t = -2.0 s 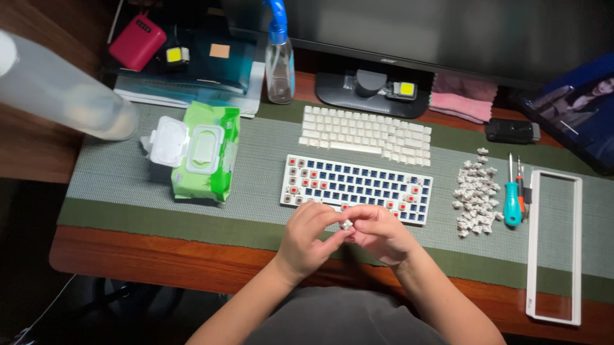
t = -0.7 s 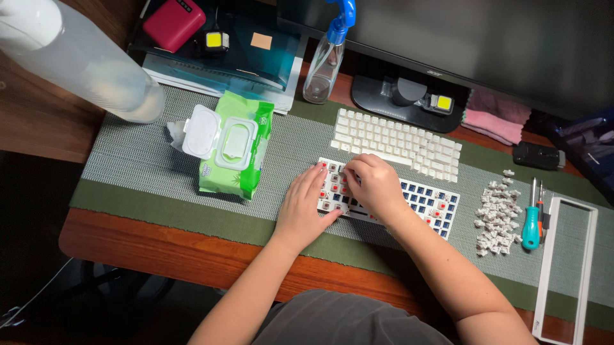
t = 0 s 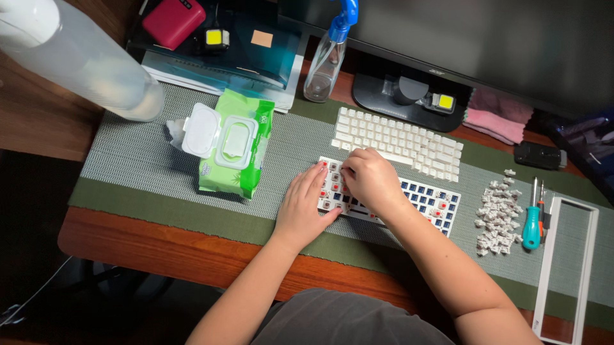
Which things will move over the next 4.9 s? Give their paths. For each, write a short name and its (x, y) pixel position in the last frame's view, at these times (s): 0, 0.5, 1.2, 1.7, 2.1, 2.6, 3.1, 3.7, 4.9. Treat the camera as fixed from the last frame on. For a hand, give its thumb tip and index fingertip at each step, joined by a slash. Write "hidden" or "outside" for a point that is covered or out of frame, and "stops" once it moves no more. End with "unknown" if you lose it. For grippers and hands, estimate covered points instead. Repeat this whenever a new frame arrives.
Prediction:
white keyboard switch: hidden hidden hidden (418, 236) (402, 241) (395, 237) (389, 233) (359, 190) hidden
left hand: (337, 212)/(325, 168) (347, 214)/(340, 177) (407, 232)/(419, 207) (417, 245)/(431, 224) (414, 249)/(416, 238) (401, 250)/(420, 243) (399, 242)/(399, 231) (344, 207)/(333, 176) (348, 210)/(340, 179)
right hand: (345, 172)/(345, 169) (382, 198)/(382, 192) (491, 222)/(497, 214) (433, 241)/(430, 219) (417, 239)/(409, 228) (405, 238)/(398, 240) (395, 233)/(389, 229) (366, 192)/(368, 187) (383, 201)/(386, 193)

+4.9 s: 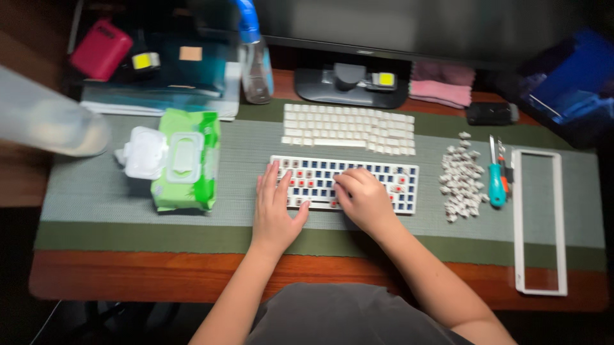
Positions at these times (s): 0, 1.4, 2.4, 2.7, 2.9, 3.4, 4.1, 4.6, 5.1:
white keyboard switch: hidden hidden hidden (332, 239) (331, 238) (341, 217) (323, 220) (310, 216) hidden
left hand: (305, 202)/(289, 172) (372, 221)/(378, 201) (312, 227)/(314, 213) (307, 226)/(310, 217) (303, 225)/(309, 216) (319, 232)/(323, 221) (323, 228)/(318, 217) (309, 224)/(303, 215) (294, 207)/(272, 178)
right hand: (337, 186)/(337, 178) (441, 211)/(445, 202) (321, 234)/(316, 228) (334, 234)/(333, 223) (339, 241)/(340, 226) (350, 215)/(339, 212) (333, 222)/(322, 216) (318, 217)/(309, 217) (299, 196)/(300, 188)

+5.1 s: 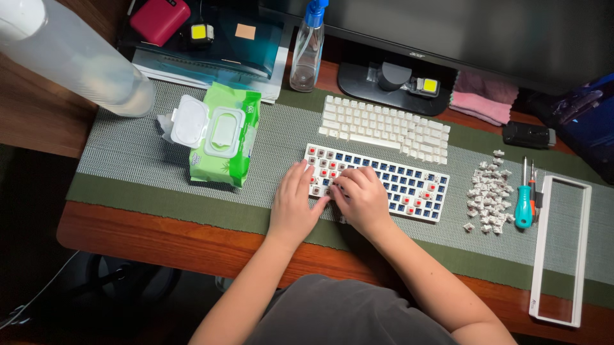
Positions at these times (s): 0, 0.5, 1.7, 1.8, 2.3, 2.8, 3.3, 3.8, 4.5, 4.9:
white keyboard switch: hidden hidden (350, 221) (354, 220) (364, 225) (356, 219) (359, 225) (343, 193) hidden hidden
left hand: (326, 198)/(311, 166) (324, 199)/(310, 166) (321, 198)/(318, 173) (327, 205)/(328, 184) (362, 234)/(366, 217) (354, 223)/(357, 213) (354, 231)/(357, 219) (315, 199)/(316, 182) stops
right hand: (333, 188)/(337, 180) (326, 186)/(329, 182) (353, 228)/(354, 219) (357, 227)/(359, 219) (373, 221)/(361, 225) (368, 220)/(361, 215) (364, 221)/(353, 220) (345, 200)/(348, 192) (337, 190)/(337, 185) (337, 190)/(337, 187)

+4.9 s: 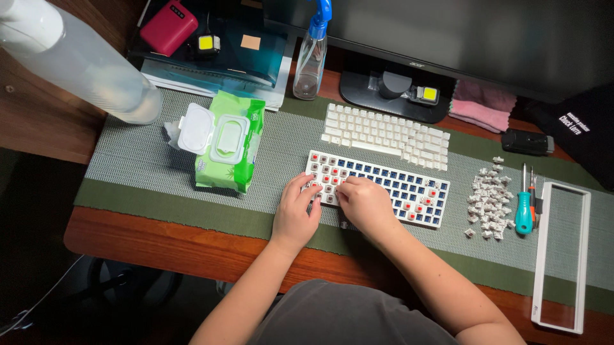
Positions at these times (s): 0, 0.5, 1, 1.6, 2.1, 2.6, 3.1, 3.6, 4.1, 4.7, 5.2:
white keyboard switch: (343, 224) (350, 222) (356, 219) (357, 253) (358, 281) (360, 263) (362, 245) (364, 227) (360, 223) (368, 224) (410, 208)
left hand: (317, 201)/(319, 188) (318, 200)/(320, 189) (357, 226)/(357, 214) (352, 227)/(357, 211) (338, 219)/(342, 211) (334, 221)/(338, 215) (336, 224)/(341, 220) (360, 234)/(362, 222) (359, 231)/(364, 218) (366, 228)/(376, 211) (366, 222)/(373, 212)
right hand: (339, 193)/(340, 190) (344, 233)/(340, 226) (367, 215)/(364, 217) (358, 225)/(351, 221) (356, 228)/(354, 222) (362, 286)/(354, 282) (363, 282)/(352, 280) (370, 231)/(367, 218) (368, 221)/(358, 222) (374, 223)/(366, 229) (413, 209)/(415, 203)

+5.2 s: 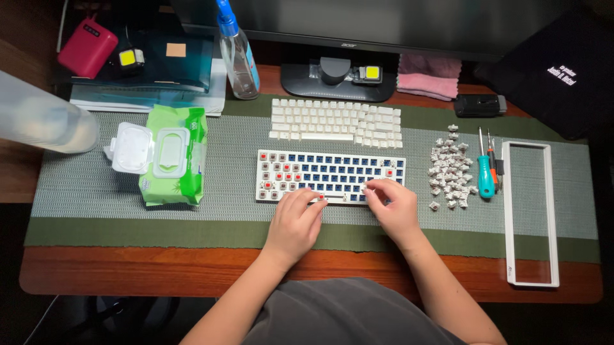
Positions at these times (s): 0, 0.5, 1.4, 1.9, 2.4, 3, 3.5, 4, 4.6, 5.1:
white keyboard switch: (366, 191) (362, 193) (355, 197) stops
white keyboard switch: (434, 205) (434, 205) hidden hidden (344, 208) (340, 208) (376, 194) hidden hidden hidden
left hand: (319, 213)/(323, 202) (321, 213)/(325, 195) (321, 214)/(326, 196) (329, 215)/(333, 200) (341, 219)/(341, 201) (329, 208)/(335, 212) (332, 214)/(328, 197) (326, 207)/(322, 184) (327, 206)/(326, 184) (339, 206)/(340, 186)
right hand: (367, 192)/(368, 185) (356, 202)/(357, 196) (395, 203)/(399, 193) (416, 201)/(419, 193) (352, 209)/(348, 198) (347, 219)/(352, 209) (375, 195)/(377, 188) (367, 202)/(368, 196) (366, 200)/(367, 197) (426, 191)/(430, 184)

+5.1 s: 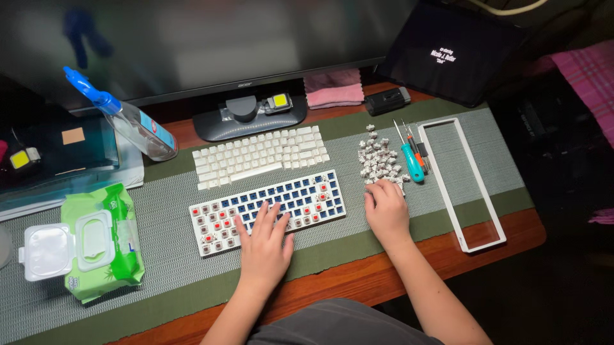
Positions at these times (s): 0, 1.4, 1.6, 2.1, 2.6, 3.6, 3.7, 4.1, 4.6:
white keyboard switch: hidden (306, 233) (314, 224) hidden hidden (315, 227) (306, 232) (297, 239) (291, 241)
left hand: (290, 236)/(285, 217) (308, 241)/(303, 233) (306, 242)/(300, 227) (292, 237)/(280, 213) (290, 236)/(280, 214) (300, 242)/(300, 226) (298, 241)/(300, 228) (292, 245)/(293, 239) (290, 241)/(287, 239)
right hand: (366, 195)/(368, 187) (315, 236)/(310, 230) (320, 228)/(319, 223) (330, 220)/(330, 215) (328, 218)/(327, 215) (319, 236)/(313, 219) (311, 242)/(303, 225) (302, 244)/(297, 225) (295, 245)/(289, 235)

